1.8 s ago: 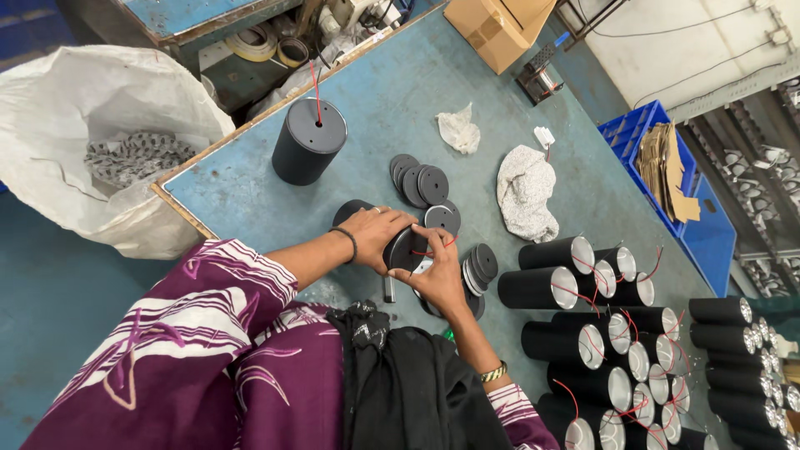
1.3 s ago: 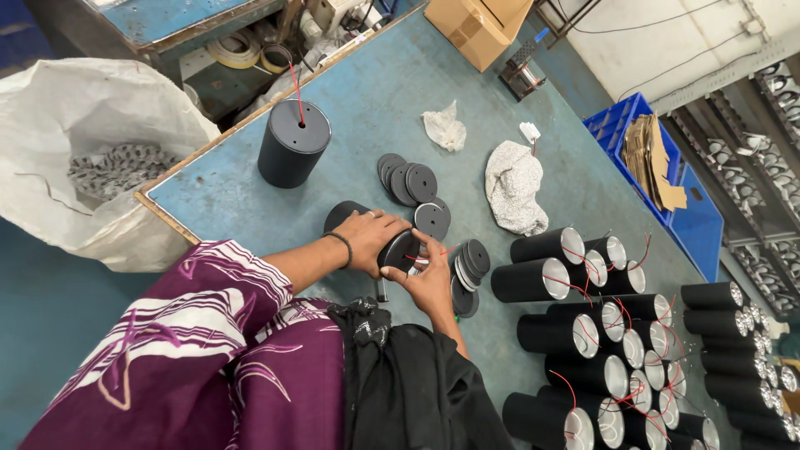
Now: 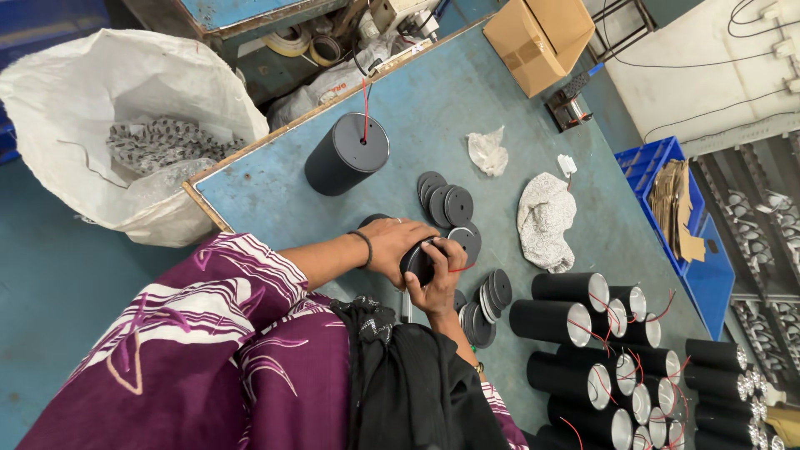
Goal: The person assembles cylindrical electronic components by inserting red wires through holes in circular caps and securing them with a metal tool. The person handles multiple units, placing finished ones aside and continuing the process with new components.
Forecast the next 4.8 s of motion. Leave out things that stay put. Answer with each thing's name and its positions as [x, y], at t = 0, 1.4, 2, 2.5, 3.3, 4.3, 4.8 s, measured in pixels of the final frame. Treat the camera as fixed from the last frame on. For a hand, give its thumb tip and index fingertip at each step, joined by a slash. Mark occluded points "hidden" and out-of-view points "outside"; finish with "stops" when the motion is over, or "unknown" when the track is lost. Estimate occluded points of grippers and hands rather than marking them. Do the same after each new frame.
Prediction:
black cylindrical housing with red wire: [394, 244] [395, 276] [398, 269] [387, 282] [381, 276] [373, 289] [376, 285]
black round cap with holes: [424, 261] [430, 297] [430, 287] [428, 297] [413, 298] [416, 314] [394, 318]
left hand: [403, 284]/[437, 234] [411, 323]/[443, 268] [406, 311]/[444, 262] [416, 324]/[431, 262] [389, 325]/[445, 273] [391, 341]/[427, 279] [360, 335]/[427, 298]
right hand: [403, 269]/[425, 242] [419, 301]/[443, 277] [416, 296]/[431, 272] [426, 286]/[442, 269] [396, 307]/[424, 274] [427, 298]/[440, 288] [378, 351]/[378, 309]

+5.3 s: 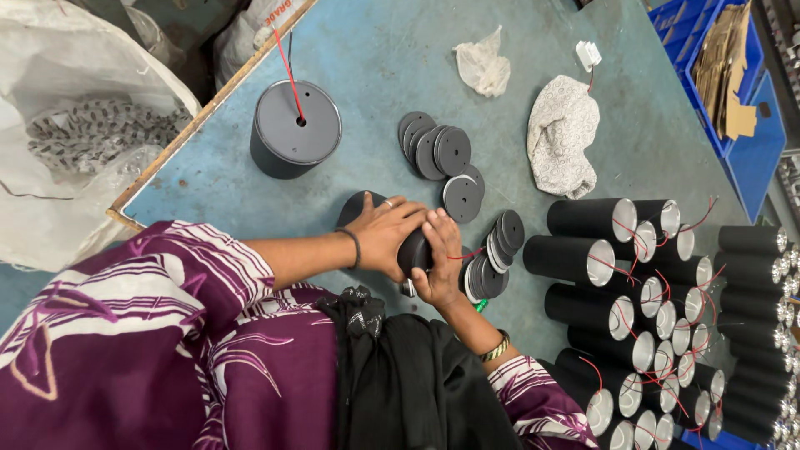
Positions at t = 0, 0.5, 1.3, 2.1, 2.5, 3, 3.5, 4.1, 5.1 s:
black cylindrical housing with red wire: [382, 230] [390, 231] [374, 191] [387, 185] [389, 187] [386, 188] [391, 186] [396, 182] [402, 189]
black round cap with holes: [419, 252] [435, 250] [396, 187] [432, 190] [437, 192] [434, 193] [439, 193] [443, 187] [442, 200]
flat metal bar tool: [409, 288] [409, 288] [409, 288] [512, 194] [477, 185] [464, 184] [461, 192] [455, 184] [444, 217]
left hand: [398, 281]/[430, 216] [420, 278]/[444, 214] [382, 240]/[417, 143] [398, 224]/[463, 165] [402, 224]/[462, 175] [397, 222]/[451, 167] [408, 218]/[465, 167] [415, 213]/[469, 160] [429, 241]/[452, 158]
right hand: [412, 268]/[425, 224] [439, 244]/[456, 211] [464, 283]/[496, 277] [499, 194]/[500, 170] [465, 195]/[467, 169] [453, 200]/[458, 173] [452, 202]/[456, 179] [459, 199]/[461, 178] [450, 194]/[463, 190]

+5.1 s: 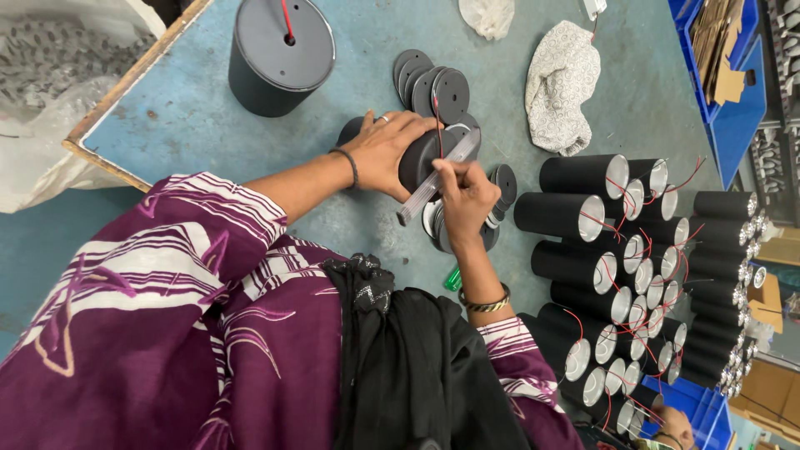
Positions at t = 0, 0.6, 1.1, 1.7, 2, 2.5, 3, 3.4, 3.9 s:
flat metal bar tool: [439, 177] [447, 129] [441, 171] [441, 176] [437, 172] [429, 163] [450, 162] [441, 160] [441, 161]
right hand: [438, 157]/[450, 154] [439, 163]/[465, 121] [444, 187]/[452, 168] [448, 153]/[477, 125] [441, 156]/[452, 157] [428, 170]/[449, 143] [453, 148]/[487, 111] [449, 142]/[447, 134] [436, 150]/[461, 136]

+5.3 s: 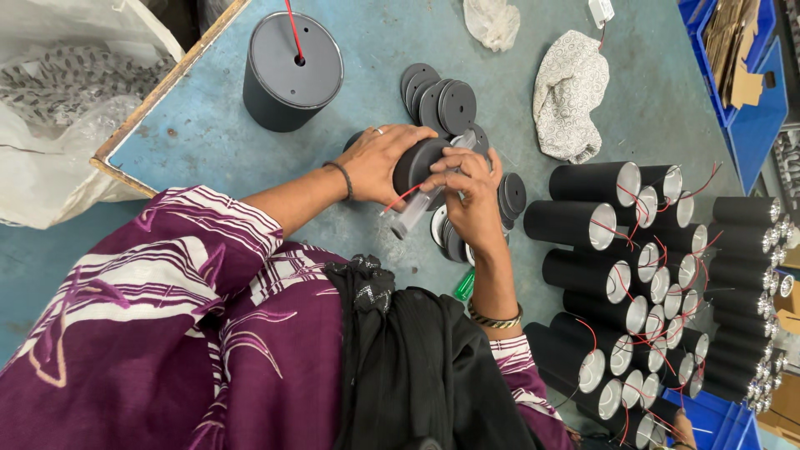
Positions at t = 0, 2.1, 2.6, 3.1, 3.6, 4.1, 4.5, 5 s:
black cylindrical housing with red wire: [392, 160] hidden outside stops
flat metal bar tool: [431, 188] [421, 246] [420, 284] [461, 298] [505, 278] stops
black cylindrical housing with red wire: [570, 224] [570, 224] [570, 224] [554, 225] [384, 166] [393, 179] [393, 185] [384, 185]
black round cap with holes: [468, 146] [468, 146] [468, 146] [468, 146] [468, 146] [468, 146] [452, 137] [478, 149]
right hand: [447, 191]/[427, 187] [400, 253]/[404, 235] [386, 290]/[399, 272] [431, 303]/[450, 299] [420, 148]/[413, 139] [460, 110]/[451, 108] [445, 110]/[457, 94] [450, 132]/[479, 110]

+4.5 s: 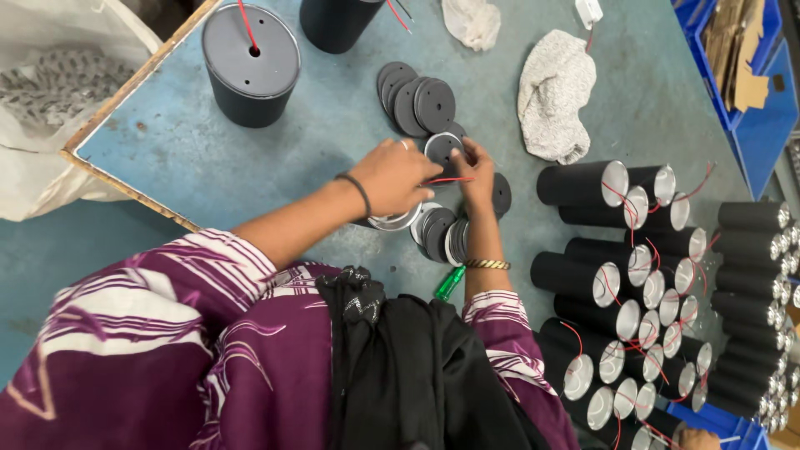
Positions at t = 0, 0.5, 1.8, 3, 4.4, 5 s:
black cylindrical housing with red wire: [381, 202] [373, 204] [385, 168] [376, 172] [385, 171] [384, 170]
black round cap with holes: [445, 154] [474, 166] [500, 191] [406, 157] [418, 188] [417, 186]
left hand: [432, 192]/[435, 171] [430, 194]/[437, 185] [462, 162]/[461, 160] [369, 161]/[379, 129] [397, 205]/[422, 141] [396, 203]/[418, 140]
right hand: [444, 126]/[457, 110] [450, 148]/[480, 125] [515, 202]/[515, 162] [399, 163]/[400, 125] [395, 186]/[424, 148] [391, 180]/[420, 143]

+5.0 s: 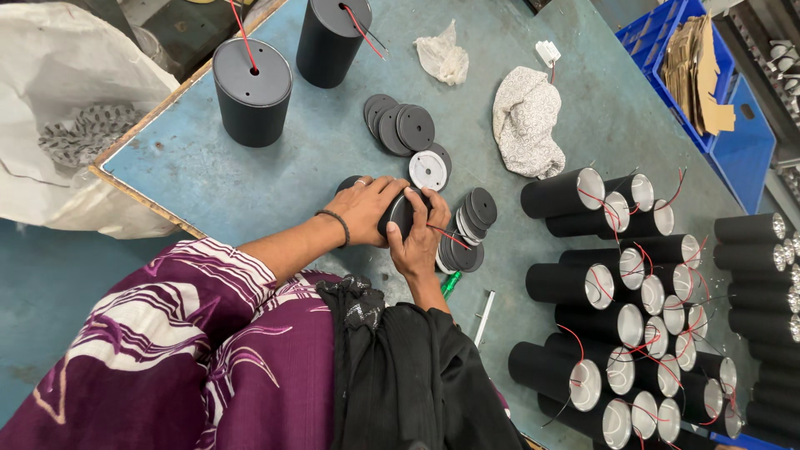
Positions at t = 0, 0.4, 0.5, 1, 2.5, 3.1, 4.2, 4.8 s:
black cylindrical housing with red wire: [375, 207] [373, 209] [374, 210] [377, 212] [387, 218] [388, 219] [384, 220] [368, 239]
black round cap with holes: [404, 216] [402, 217] [402, 218] [414, 224] [421, 234] [423, 236] [420, 234] [401, 253]
left hand: [390, 242]/[407, 182] [386, 246]/[407, 185] [386, 248]/[406, 187] [391, 249]/[411, 187] [393, 256]/[421, 198] [396, 258]/[424, 199] [407, 263]/[433, 193] [377, 287]/[410, 217]
right hand: [383, 218]/[408, 183] [385, 221]/[409, 187] [387, 222]/[409, 188] [399, 250]/[415, 196] [405, 265]/[420, 212] [408, 265]/[423, 212] [406, 265]/[420, 208] [398, 288]/[403, 235]

